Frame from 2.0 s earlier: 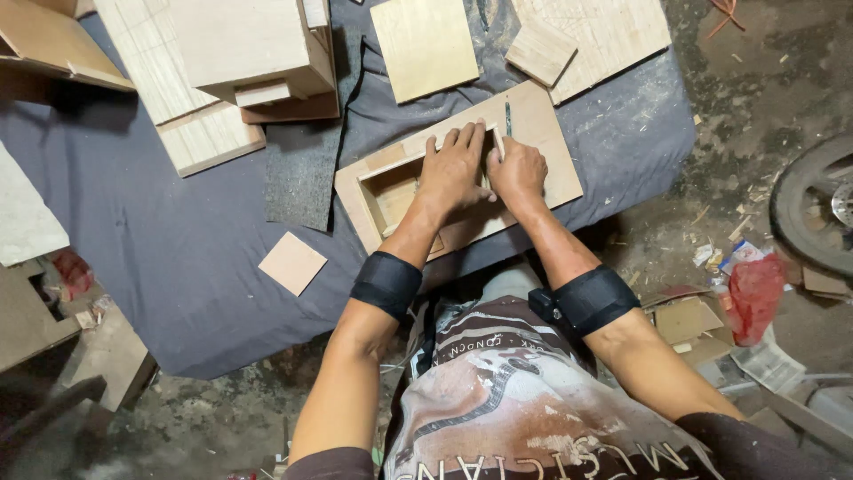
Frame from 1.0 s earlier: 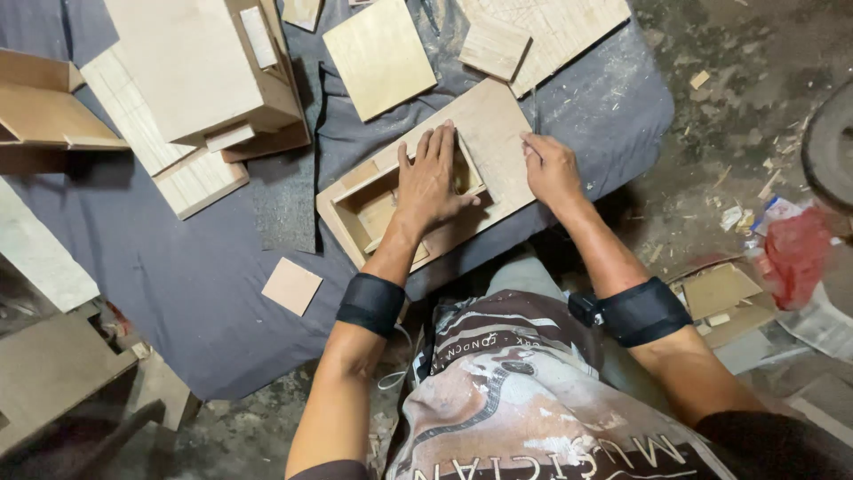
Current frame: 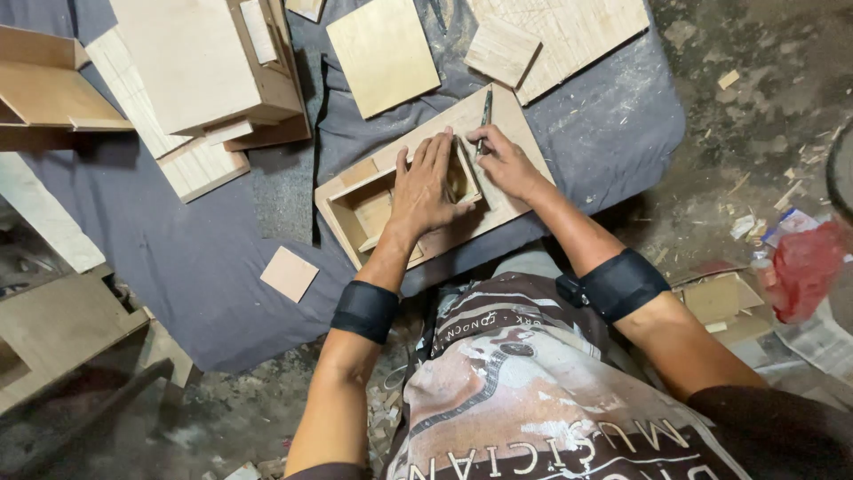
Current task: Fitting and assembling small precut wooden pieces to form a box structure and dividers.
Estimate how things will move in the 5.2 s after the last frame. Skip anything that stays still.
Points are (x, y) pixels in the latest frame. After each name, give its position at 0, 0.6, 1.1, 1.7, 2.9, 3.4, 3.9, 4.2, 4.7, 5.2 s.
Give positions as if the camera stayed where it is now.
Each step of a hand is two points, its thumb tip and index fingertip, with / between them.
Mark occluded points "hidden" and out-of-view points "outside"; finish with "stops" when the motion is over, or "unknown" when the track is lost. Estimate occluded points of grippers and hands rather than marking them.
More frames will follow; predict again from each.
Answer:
dark green pencil: (484, 123) (509, 142) (510, 142) (509, 145) (506, 145) (484, 159) (491, 160) stops
left hand: (470, 212)/(445, 129) (481, 180)/(476, 171) (480, 179)/(476, 177) (483, 177)/(475, 178) (456, 189)/(456, 175) (434, 219)/(427, 219) stops
right hand: (482, 160)/(473, 138) (512, 183)/(509, 163) (514, 184)/(510, 163) (515, 183)/(509, 164) (508, 191)/(502, 164) (494, 194)/(489, 173) (494, 198)/(486, 180) stops

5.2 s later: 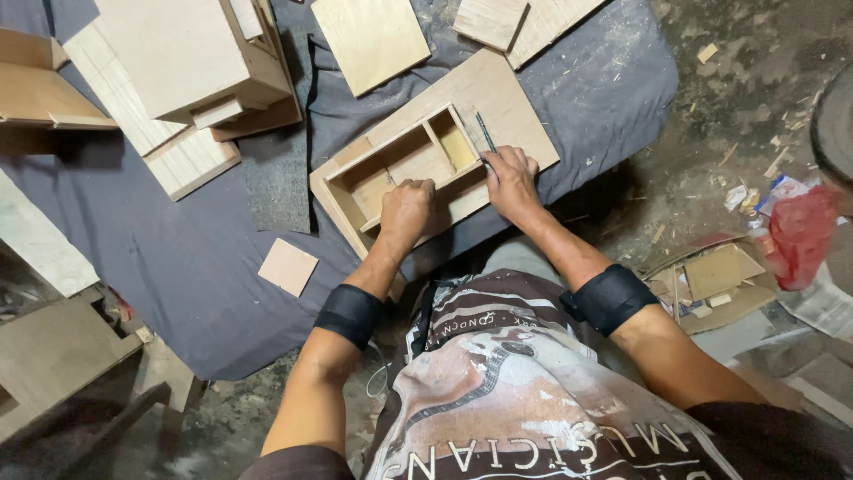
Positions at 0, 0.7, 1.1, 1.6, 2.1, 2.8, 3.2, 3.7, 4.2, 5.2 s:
dark green pencil: (486, 135) (495, 131) (495, 131) (487, 113) (474, 111) (474, 108) (513, 80) (524, 83) (518, 59) (525, 120)
left hand: (428, 197)/(426, 195) (434, 159)/(426, 145) (445, 132)/(433, 97) (438, 120)/(447, 96) (435, 120)/(446, 100) (434, 119)/(447, 99) (432, 107)/(419, 73) (483, 167)/(463, 164) (483, 162)/(474, 165) (449, 176)/(434, 172)
right hand: (491, 174)/(483, 155) (476, 154)/(480, 144) (475, 153)/(479, 147) (456, 149)/(473, 140) (457, 141)/(469, 142) (459, 139)/(469, 141) (503, 119)/(508, 104) (532, 87)/(522, 73) (502, 97)/(494, 89) (446, 116)/(434, 112)

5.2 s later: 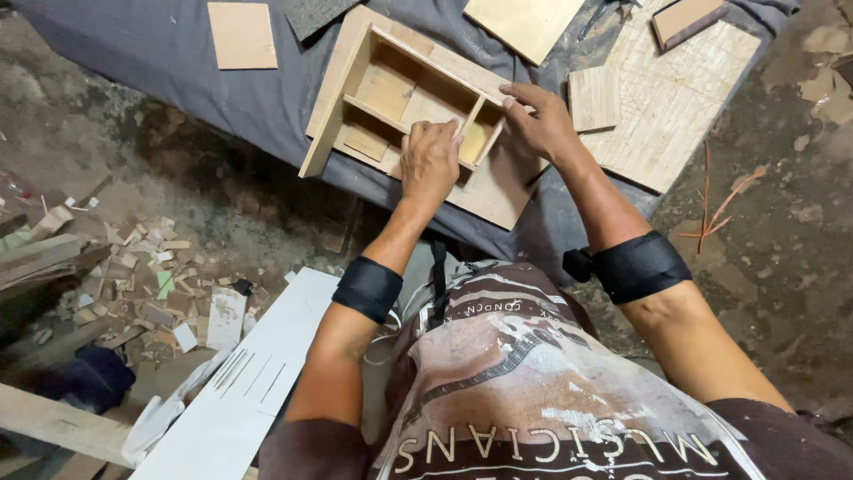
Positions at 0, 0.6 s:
left hand: (460, 138)/(456, 121) (478, 117)/(467, 114)
right hand: (507, 101)/(503, 88) (512, 85)/(508, 74)

